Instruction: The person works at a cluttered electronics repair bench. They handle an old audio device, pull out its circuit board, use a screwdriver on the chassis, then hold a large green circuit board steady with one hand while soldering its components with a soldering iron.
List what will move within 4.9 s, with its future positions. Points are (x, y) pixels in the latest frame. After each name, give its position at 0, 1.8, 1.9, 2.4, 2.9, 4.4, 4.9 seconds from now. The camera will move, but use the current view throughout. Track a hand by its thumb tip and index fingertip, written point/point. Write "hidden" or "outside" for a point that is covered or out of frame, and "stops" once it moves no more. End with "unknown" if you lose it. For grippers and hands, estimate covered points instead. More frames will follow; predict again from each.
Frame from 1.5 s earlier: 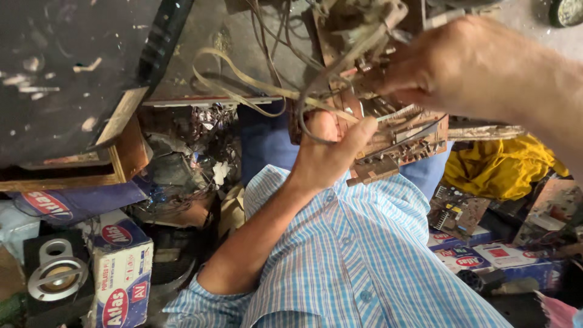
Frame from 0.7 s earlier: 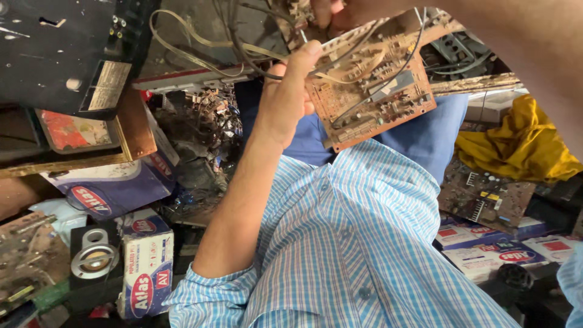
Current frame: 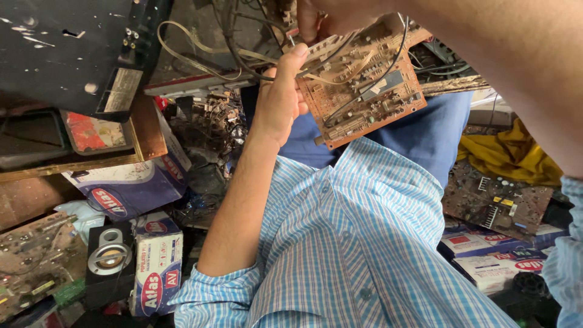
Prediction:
large brown circuit board with heat sinks and cables: (355, 53) (351, 29) (351, 29) (351, 29) (351, 29) (351, 29) (370, 32)
left hand: (297, 50)/(311, 70) (289, 104)/(287, 97) (291, 108)/(286, 99) (388, 127)/(390, 118) (364, 120)/(366, 113) (334, 98)/(338, 105) (334, 2)/outside

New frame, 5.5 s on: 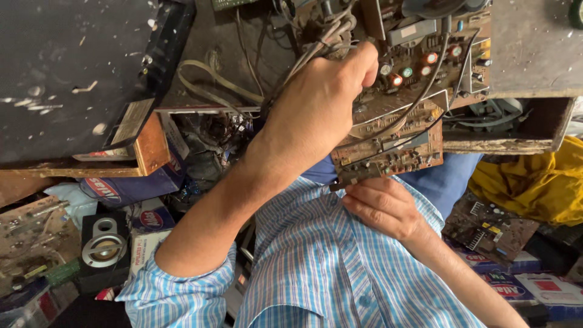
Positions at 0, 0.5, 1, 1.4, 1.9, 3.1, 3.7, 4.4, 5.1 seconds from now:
large brown circuit board with heat sinks and cables: (401, 82) (397, 84) (399, 86) (403, 87) (405, 83) (401, 81) (404, 78) (399, 89) (434, 92)
left hand: (352, 81)/(363, 78) (351, 93)/(357, 85) (349, 97)/(357, 88) (361, 97)/(368, 86) (359, 101)/(372, 86) (368, 88)/(373, 86) (376, 84)/(376, 86) (358, 112)/(368, 97) (383, 107)/(395, 92)
right hand: (346, 196)/(347, 196) (348, 197)/(344, 196) (346, 198)/(342, 197) (350, 194)/(343, 193) (350, 193)/(343, 190) (351, 197)/(344, 196) (350, 196)/(352, 202) (388, 192)/(391, 197) (455, 201)/(410, 193)

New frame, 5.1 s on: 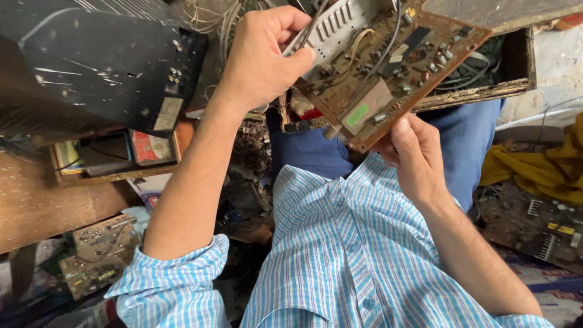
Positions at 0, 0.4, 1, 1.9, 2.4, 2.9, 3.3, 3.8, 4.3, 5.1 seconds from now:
large brown circuit board with heat sinks and cables: (373, 46) (368, 47) (376, 41) (373, 38) (363, 41) (348, 47) (334, 56) (332, 44) stops
left hand: (311, 48)/(317, 35) (310, 36)/(318, 46) (313, 49)/(321, 37) (313, 58)/(331, 29) (322, 60)/(330, 35) (325, 71)/(325, 31) (310, 61)/(316, 52) (316, 61)/(321, 29) (318, 60)/(320, 20) (317, 59)/(319, 18)
right hand: (407, 124)/(378, 136) (389, 120)/(371, 128) (392, 114)/(370, 123) (403, 107)/(389, 129) (397, 103)/(393, 115) (473, 35)/(478, 15) (379, 50)/(380, 51) (336, 58)/(348, 42) (335, 54)/(347, 41) (328, 56)/(338, 40)

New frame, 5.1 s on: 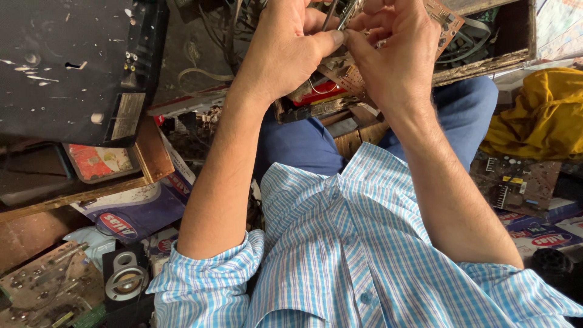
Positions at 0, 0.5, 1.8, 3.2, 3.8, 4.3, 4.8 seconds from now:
large brown circuit board with heat sinks and cables: (357, 18) (357, 15) (359, 14) outside outside outside outside
right hand: (351, 31)/(372, 10) (354, 34)/(374, 16) (355, 34)/(361, 28) (350, 37)/(352, 27) stops

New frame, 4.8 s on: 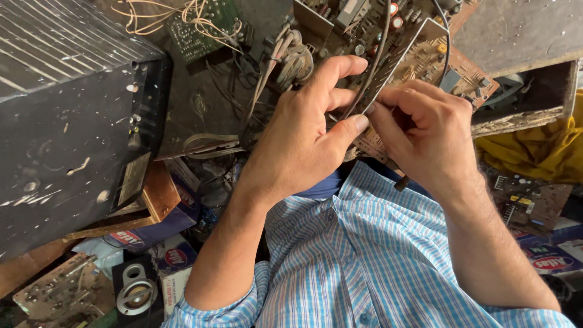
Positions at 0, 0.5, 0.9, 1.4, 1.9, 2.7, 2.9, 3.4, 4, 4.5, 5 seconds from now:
large brown circuit board with heat sinks and cables: (401, 59) (404, 61) (407, 60) (407, 57) (407, 59) (411, 62) (411, 63) (409, 63) (413, 61) stops
right hand: (374, 105)/(379, 101) (376, 106)/(382, 99) (376, 108)/(381, 101) (375, 105)/(382, 102) (378, 104)/(382, 100) (389, 112)/(383, 99) (384, 112)/(384, 98) (390, 112)/(381, 99) (385, 117)/(383, 99) (386, 120)/(380, 102) (388, 114)/(379, 97)

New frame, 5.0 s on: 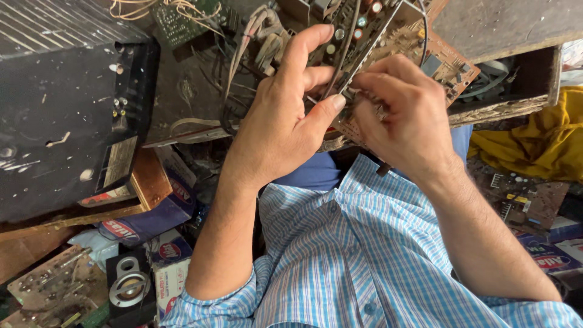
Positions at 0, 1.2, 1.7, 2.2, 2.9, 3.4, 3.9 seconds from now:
large brown circuit board with heat sinks and cables: (381, 39) (381, 39) (381, 40) (381, 43) (372, 69) (341, 100) (291, 150)
left hand: (340, 98)/(327, 25) (338, 99)/(327, 28) (341, 97)/(329, 31) (336, 101)/(325, 36) (320, 67)/(328, 51) unknown
right hand: (365, 96)/(357, 80) (367, 94)/(358, 83) (371, 93)/(360, 83) (374, 90)/(360, 78) (506, 107)/(504, 95) (476, 118)/(479, 106) (437, 109)/(445, 102)

